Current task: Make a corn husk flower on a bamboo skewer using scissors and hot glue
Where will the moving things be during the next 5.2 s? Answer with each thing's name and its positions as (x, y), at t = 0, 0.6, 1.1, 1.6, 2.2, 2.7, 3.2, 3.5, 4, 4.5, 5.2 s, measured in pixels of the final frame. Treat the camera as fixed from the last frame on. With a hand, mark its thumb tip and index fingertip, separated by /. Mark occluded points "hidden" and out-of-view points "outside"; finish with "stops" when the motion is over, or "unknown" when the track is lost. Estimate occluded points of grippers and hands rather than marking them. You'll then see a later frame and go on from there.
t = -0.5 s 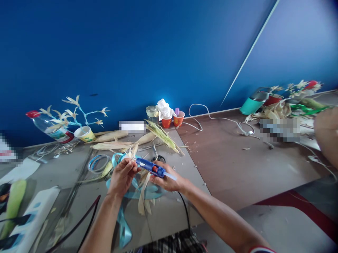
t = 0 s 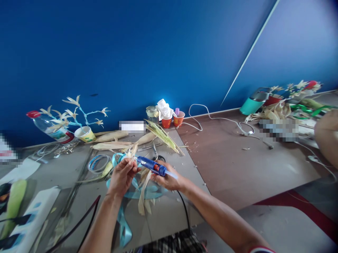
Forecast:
blue hot glue gun: (152, 167) (165, 155) (180, 156) stops
corn husk flower: (132, 154) (131, 154) (133, 155) (137, 156) (138, 156) (138, 155) (140, 158) (141, 156) (138, 156) (140, 158) (142, 163)
left hand: (134, 162)/(131, 165) (133, 162)/(130, 164) (135, 164)/(131, 166) (138, 164)/(134, 166) (138, 163)/(135, 165) (140, 163)/(136, 164) (137, 166)/(138, 166) (136, 164)/(138, 163) (139, 161)/(139, 162) (141, 164)/(140, 166) (143, 167)/(140, 169)
right hand: (150, 177)/(156, 174) (162, 164)/(164, 159) (181, 164)/(181, 156) (182, 159)/(179, 153) (141, 164)/(137, 162) (142, 168)/(135, 164) (139, 172)/(134, 168) (141, 167)/(136, 165) (139, 176)/(134, 163) (144, 157)/(143, 156) (147, 158)/(149, 159)

